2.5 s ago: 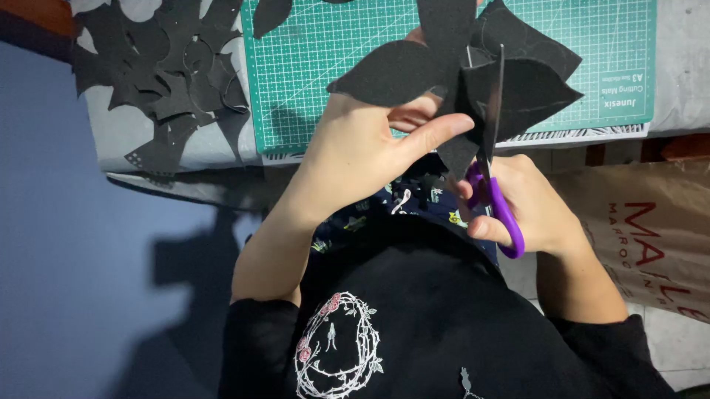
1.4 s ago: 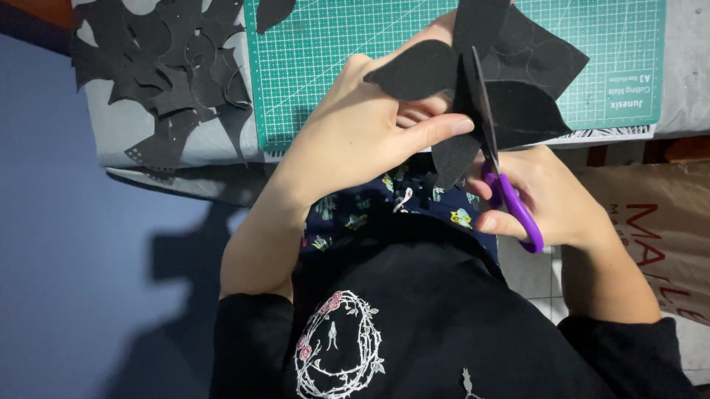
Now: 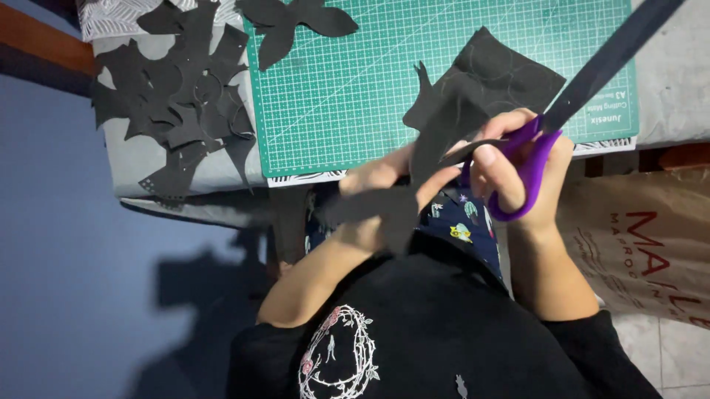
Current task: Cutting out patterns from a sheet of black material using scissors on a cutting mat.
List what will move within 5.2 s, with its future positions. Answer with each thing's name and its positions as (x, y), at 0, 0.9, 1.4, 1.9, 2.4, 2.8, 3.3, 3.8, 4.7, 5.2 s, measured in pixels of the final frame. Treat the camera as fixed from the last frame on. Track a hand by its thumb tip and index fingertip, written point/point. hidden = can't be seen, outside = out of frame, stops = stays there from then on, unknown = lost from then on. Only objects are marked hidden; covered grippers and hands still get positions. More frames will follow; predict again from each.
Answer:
purple-handled scissors: (551, 124) (481, 141) (470, 196) (489, 155) (489, 157) (487, 161) (487, 162) (485, 166) stops
black four-petal cutout: (416, 183) (435, 113) (441, 142) (464, 145) (465, 146) (464, 151) (461, 159) (456, 162) (442, 174) (436, 179)
left hand: (466, 162)/(445, 145) (428, 125)/(398, 161) (446, 132)/(443, 124) (467, 141)/(459, 133) (468, 143)/(458, 137) (465, 139)/(458, 138) (464, 143)/(461, 139) (462, 137)/(455, 145) (460, 132)/(458, 137) (463, 138)/(457, 149)
right hand: (479, 144)/(483, 135) (423, 162)/(438, 128) (442, 232)/(445, 206) (439, 205)/(443, 186) (436, 204)/(443, 201) (445, 210)/(446, 197) (450, 209)/(456, 198) (455, 213)/(462, 198) (456, 218)/(467, 215) (463, 219)/(475, 211)

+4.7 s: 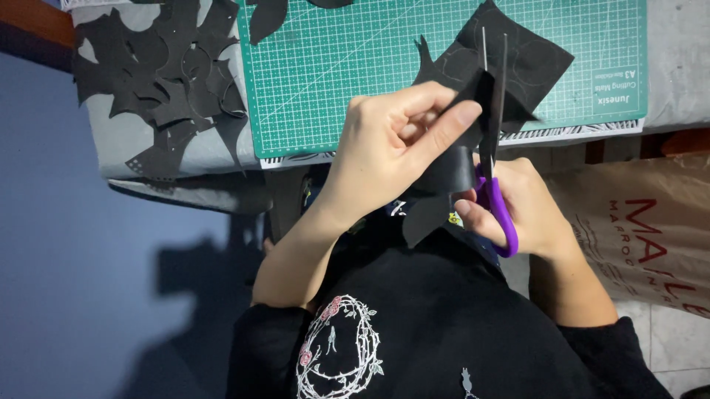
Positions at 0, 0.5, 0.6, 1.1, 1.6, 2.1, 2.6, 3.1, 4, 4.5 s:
purple-handled scissors: (489, 161) (493, 160) (493, 160) (495, 163) (488, 174) (545, 173) (504, 137) (486, 121) (504, 126) (431, 180)
black four-petal cutout: (453, 164) (446, 169) (443, 173) (440, 180) (441, 189) (405, 186) (372, 220) (220, 117) outside outside
pointed black scrap: (427, 67) (427, 67) (427, 67) (427, 67) (427, 67) (427, 67) (427, 67) (427, 67) (382, 97) (354, 130)
left hand: (472, 119)/(469, 125) (476, 126)/(468, 138) (474, 127)/(466, 136) (475, 136)/(462, 153) (473, 146)/(466, 158) (398, 171)/(397, 191) (365, 218)/(372, 207) (195, 110)/(189, 144) (391, 191)/(406, 177) (356, 144)/(359, 112)
right hand: (461, 210)/(472, 208) (468, 212)/(480, 203) (471, 213)/(482, 207) (473, 214)/(482, 205) (461, 220)/(475, 218) (494, 203)/(505, 225) (449, 160)/(479, 152) (444, 141)/(458, 113) (446, 131)/(469, 129) (388, 186)/(408, 189)

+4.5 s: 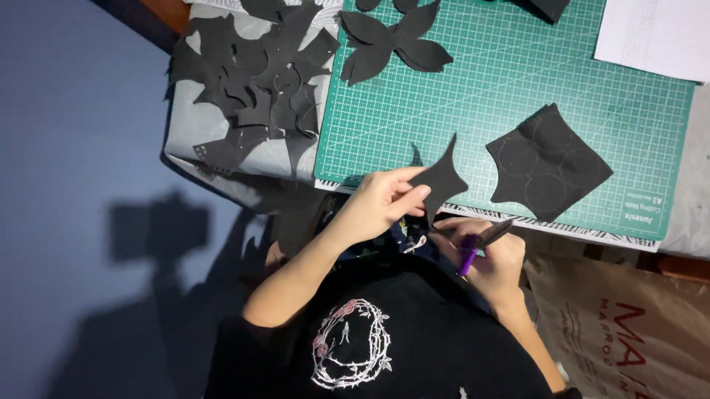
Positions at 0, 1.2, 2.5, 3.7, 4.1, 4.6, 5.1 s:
purple-handled scissors: (480, 242) (642, 188) (564, 244) (495, 250) (496, 250) (500, 251) (511, 255)
black sheet with traced ovals: (547, 163) (534, 186) (461, 150) (472, 154) (472, 153) (474, 151) (481, 146)
pointed black scrap: (440, 181) (293, 82) (293, 82) hidden hidden hidden hidden
left hand: (425, 192)/(433, 166) (485, 293)/(495, 267) (503, 205)/(482, 191) (501, 208)/(499, 210) (504, 209)/(502, 204) (507, 216)/(502, 213) (508, 182)/(495, 152)
right hand: (439, 236)/(458, 244) (588, 212)/(625, 205) (510, 260)/(524, 250) (460, 295)/(470, 276) (459, 294)/(473, 279) (466, 295)/(478, 284) (476, 301)/(490, 286)

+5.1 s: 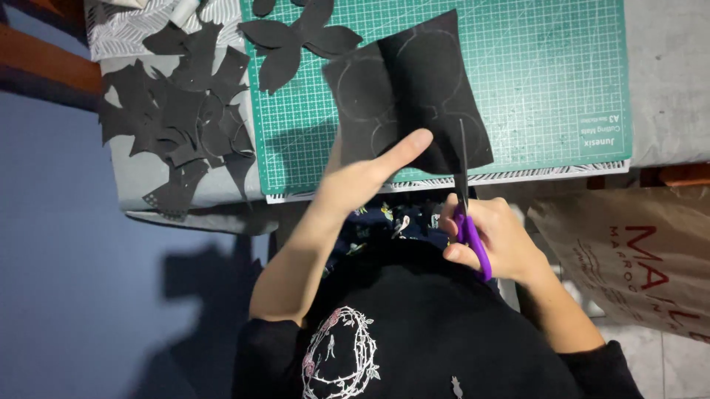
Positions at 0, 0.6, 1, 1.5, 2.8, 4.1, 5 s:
purple-handled scissors: (464, 203) (472, 187) (469, 189) (471, 192) (485, 195) (486, 200) (492, 203)
black sheet with traced ovals: (408, 100) (420, 137) (413, 144) (415, 156) (415, 141) (415, 119) (419, 113)
left hand: (422, 133)/(417, 103) (447, 156)/(436, 218) (440, 166)/(431, 143) (455, 199)/(445, 167) (447, 168)/(424, 142) (443, 148)/(422, 172) (443, 153)/(426, 160)
right hand: (438, 259)/(456, 238) (449, 246)/(423, 222) (438, 241)/(429, 220) (447, 242)/(442, 230) (462, 250)/(460, 231) (455, 254)/(460, 238) (468, 259)/(474, 244)

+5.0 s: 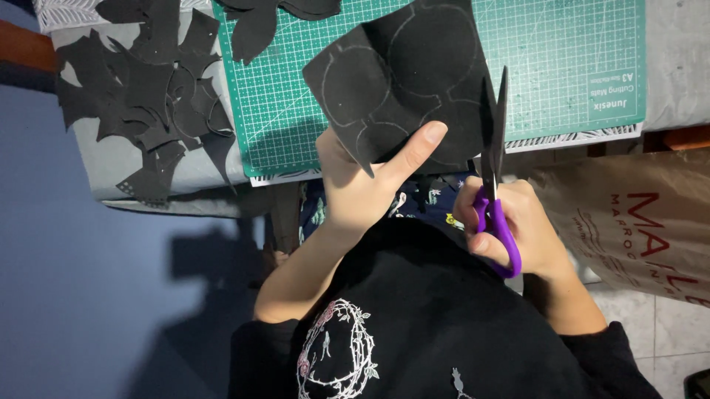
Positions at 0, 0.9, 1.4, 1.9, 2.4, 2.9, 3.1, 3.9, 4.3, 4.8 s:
purple-handled scissors: (491, 186) (496, 191) (498, 188) (499, 190) (502, 192) (506, 192) (509, 194) (514, 191) stops
black sheet with traced ovals: (405, 86) (423, 87) (444, 89) (448, 87) (461, 93) (465, 93) (467, 93) (481, 99) (481, 100) (477, 93)
left hand: (435, 133)/(414, 143) (437, 139)/(406, 133) (446, 145)/(420, 79) (443, 142)/(411, 65) (449, 149)/(426, 53) (446, 148)/(425, 45) (445, 154)/(429, 40) (445, 155)/(459, 32) (448, 155)/(461, 34) (460, 150)/(455, 47)
right hand: (464, 251)/(471, 230) (473, 256)/(484, 237) (477, 258)/(478, 228) (477, 259)/(492, 236) (488, 260)/(486, 230) (489, 264)/(505, 236) (489, 264)/(520, 239) (502, 265)/(528, 232) (509, 262)/(538, 232) (507, 263)/(535, 232)

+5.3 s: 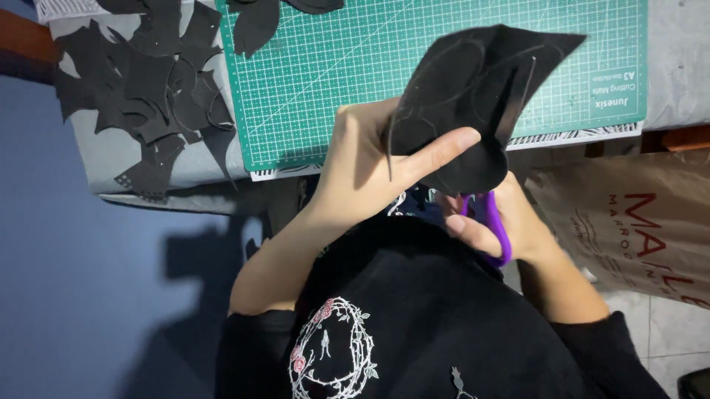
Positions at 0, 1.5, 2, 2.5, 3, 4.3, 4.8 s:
purple-handled scissors: (490, 194) (482, 196) (470, 184) (475, 192) (489, 206) (503, 111) (506, 120)
black sheet with traced ovals: (472, 102) (470, 101) (440, 99) (430, 120) (461, 138) (489, 158) (485, 157)
left hand: (465, 142)/(436, 151) (471, 135)/(448, 154) (410, 165)/(428, 27) (432, 101)/(408, 95) (460, 102)/(442, 109) (455, 127)/(442, 144) (470, 125)/(450, 138)
right hand: (453, 225)/(456, 208) (441, 202)/(440, 180) (441, 210)/(449, 202) (448, 217)/(451, 209) (451, 219)/(448, 217) (476, 228)/(476, 229) (480, 225)/(483, 227)

